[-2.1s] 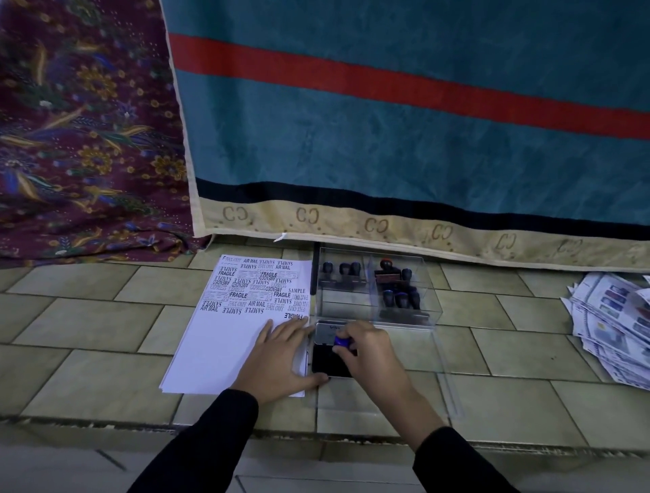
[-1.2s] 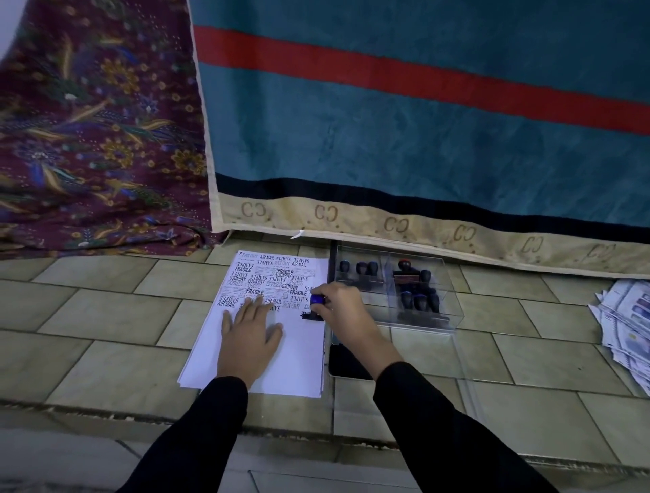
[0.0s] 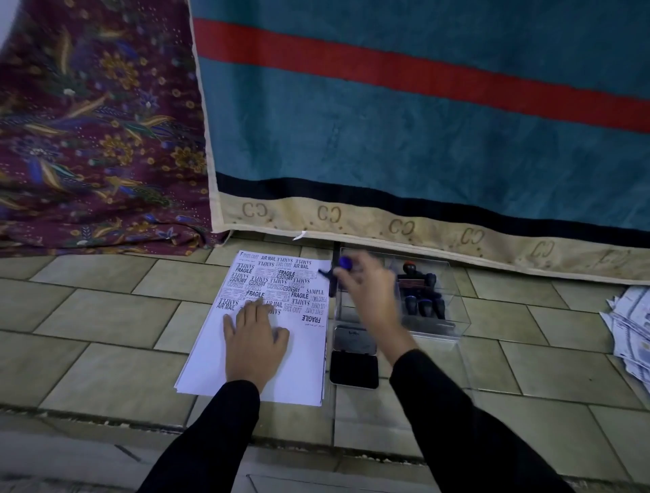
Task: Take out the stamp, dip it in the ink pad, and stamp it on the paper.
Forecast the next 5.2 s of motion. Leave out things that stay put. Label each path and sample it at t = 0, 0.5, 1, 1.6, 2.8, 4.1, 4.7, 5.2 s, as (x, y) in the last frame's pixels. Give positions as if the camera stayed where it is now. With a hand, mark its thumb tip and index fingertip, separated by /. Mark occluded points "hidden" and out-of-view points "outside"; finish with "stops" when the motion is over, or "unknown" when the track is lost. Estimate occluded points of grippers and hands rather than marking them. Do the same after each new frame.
dark stamp with blue-violet top: (338, 269) (368, 267) stops
dark stamp with blue top: (411, 307) hidden hidden (413, 303) (363, 350) (314, 320) (315, 323) (356, 268)
left hand: (276, 328)/(271, 309) (275, 329)/(271, 309) (275, 330)/(269, 308) (274, 331)/(273, 309) (352, 386)/(336, 321) (280, 324)/(278, 303) stops
right hand: (335, 271)/(342, 255) (369, 262)/(370, 258) (390, 260)/(383, 253) (413, 298)/(408, 292) (359, 348)/(354, 325) (314, 315)/(310, 303) (315, 319)/(316, 314) (352, 269)/(355, 256)

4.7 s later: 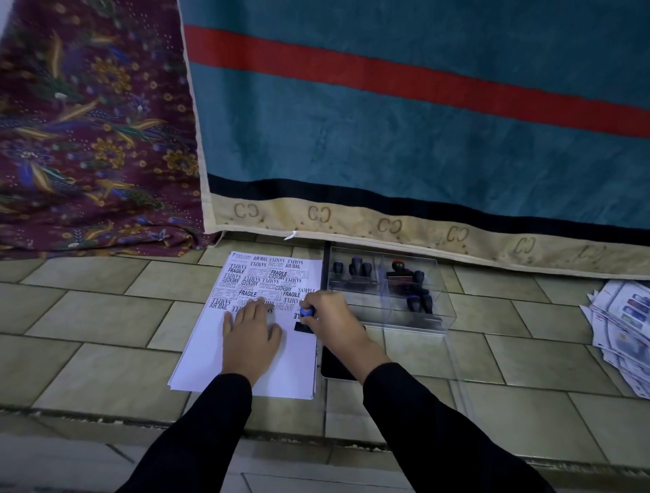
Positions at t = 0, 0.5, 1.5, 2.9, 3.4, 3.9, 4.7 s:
dark stamp with blue top: (306, 318) (344, 264) (342, 300) stops
dark stamp with purple top: (414, 305) (414, 305) (414, 302) (352, 350) (350, 359) (312, 319) (305, 326)
left hand: (271, 322)/(270, 302) (272, 324)/(270, 304) (268, 322)/(268, 301) (340, 378)/(325, 319) (339, 368)/(320, 310) (270, 324)/(271, 303) (271, 326)/(270, 307)
right hand: (306, 315)/(307, 310) (342, 266)/(345, 253) (413, 283)/(406, 284) (344, 351)/(345, 332) (343, 363)/(344, 343) (305, 318)/(305, 301) (301, 325)/(301, 311)

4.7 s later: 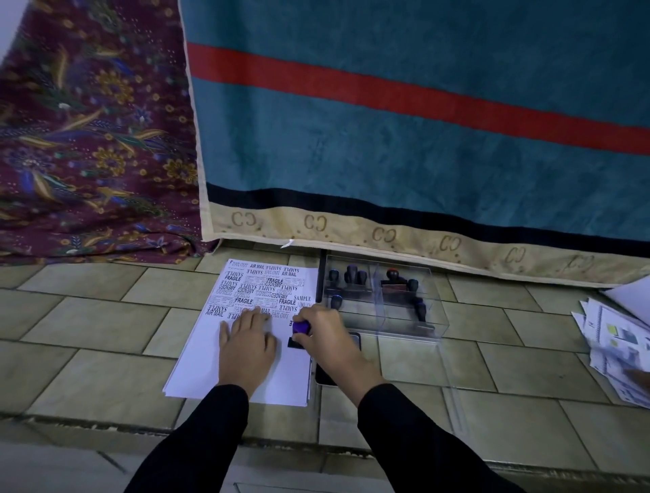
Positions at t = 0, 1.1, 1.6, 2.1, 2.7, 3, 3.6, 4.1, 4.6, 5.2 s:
dark stamp with purple top: (300, 332) (354, 304) stops
dark stamp with labelled indigo top: (420, 312) (420, 312) (422, 310) (407, 312) (365, 323) (346, 354) (341, 355) (343, 345) (300, 341) (297, 343)
left hand: (266, 333)/(266, 314) (265, 333)/(267, 315) (265, 332)/(267, 314) (265, 332)/(268, 315) (282, 322)/(281, 306) (330, 382)/(320, 329) (332, 384)/(321, 337) (273, 324)/(277, 308) (264, 332)/(265, 311) (264, 334)/(265, 315)
right hand: (296, 332)/(297, 318) (355, 298)/(356, 294) (423, 302)/(421, 297) (407, 302)/(407, 300) (361, 325)/(358, 309) (343, 354)/(341, 339) (337, 354)/(341, 345) (338, 346)/(339, 332) (300, 338)/(302, 327) (299, 341)/(301, 337)

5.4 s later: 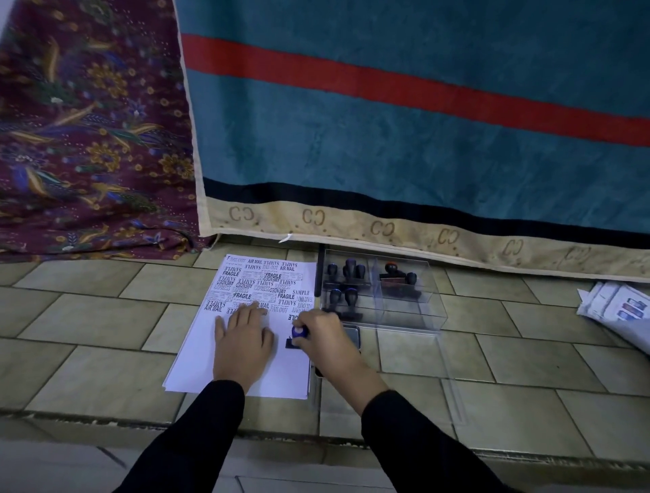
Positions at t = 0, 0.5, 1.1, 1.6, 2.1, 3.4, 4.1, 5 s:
dark stamp with labelled indigo top: (298, 336) (373, 289) (366, 298) (367, 304) stops
wide stamp with red knob: (392, 273) (392, 273) (392, 273) (390, 273) (393, 268) (342, 349) stops
left hand: (264, 329)/(263, 310) (262, 327)/(264, 309) (263, 328)/(265, 311) (263, 328)/(264, 309) (262, 328)/(264, 310) (266, 326)/(264, 307) (319, 364)/(316, 327) (327, 375)/(324, 341)
right hand: (299, 336)/(299, 330) (369, 284)/(374, 272) (370, 291)/(366, 292) (393, 265)/(394, 267) (396, 265)/(391, 252) (336, 346)/(335, 332) stops

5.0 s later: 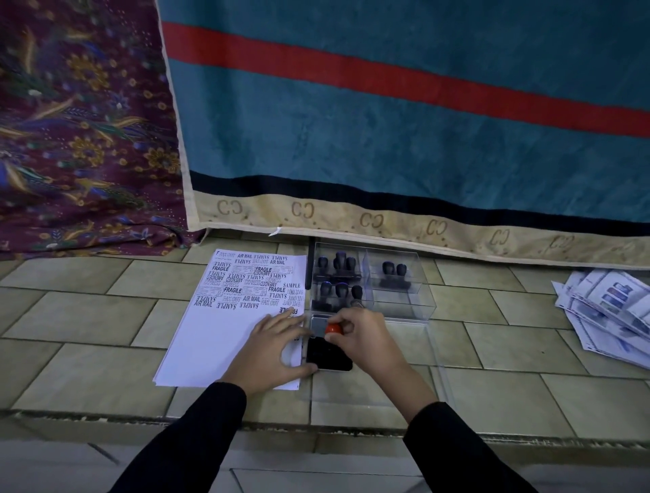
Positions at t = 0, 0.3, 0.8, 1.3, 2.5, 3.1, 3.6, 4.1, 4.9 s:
wide stamp with red knob: (330, 337) (332, 343) (288, 332) (283, 336) (297, 316) (386, 293) (384, 302) stops
dark stamp with purple top: (388, 271) (388, 271) (388, 271) (388, 271) (388, 271) (388, 271) (388, 271) (385, 267) (365, 285)
left hand: (318, 365)/(315, 332) (272, 311)/(276, 295) (250, 319)/(249, 300) (249, 320)/(249, 300) (250, 322)/(248, 304) (249, 322)/(248, 304) (248, 323)/(248, 305) (248, 322)/(248, 303) (233, 301)/(232, 285)
right hand: (326, 334)/(327, 321) (326, 342)/(326, 325) (283, 325)/(285, 310) (276, 329)/(277, 313) (296, 310)/(303, 289) (383, 285)/(389, 279) (398, 262)/(394, 270) (386, 267)/(391, 267) (356, 287)/(357, 266)

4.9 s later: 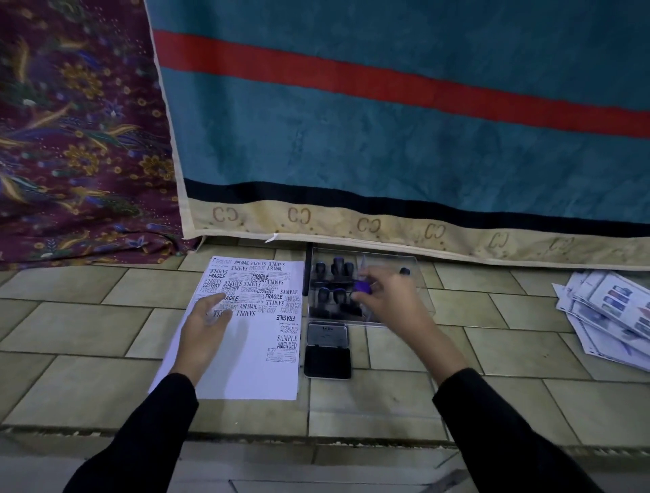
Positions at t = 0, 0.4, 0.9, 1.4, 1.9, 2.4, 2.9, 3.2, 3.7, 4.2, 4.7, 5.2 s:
dark stamp with purple top: (362, 292) (333, 342) (328, 352) (329, 347) (293, 351) (285, 354) (284, 354) (283, 358) (389, 275) (407, 300) stops
left hand: (229, 309)/(228, 293) (320, 366)/(310, 323) (325, 376)/(312, 331) (320, 369)/(310, 326) (255, 333)/(249, 311) (254, 333)/(248, 311) (255, 334)/(248, 316) stops
right hand: (353, 294)/(355, 273) (326, 347)/(324, 322) (321, 354)/(324, 338) (323, 347)/(325, 331) (291, 350)/(286, 331) (279, 353)/(274, 335) (278, 349)/(272, 331) (279, 360)/(275, 345) (386, 273)/(387, 263) (410, 293)/(408, 291) (408, 273)/(407, 266) (397, 267)/(397, 265)

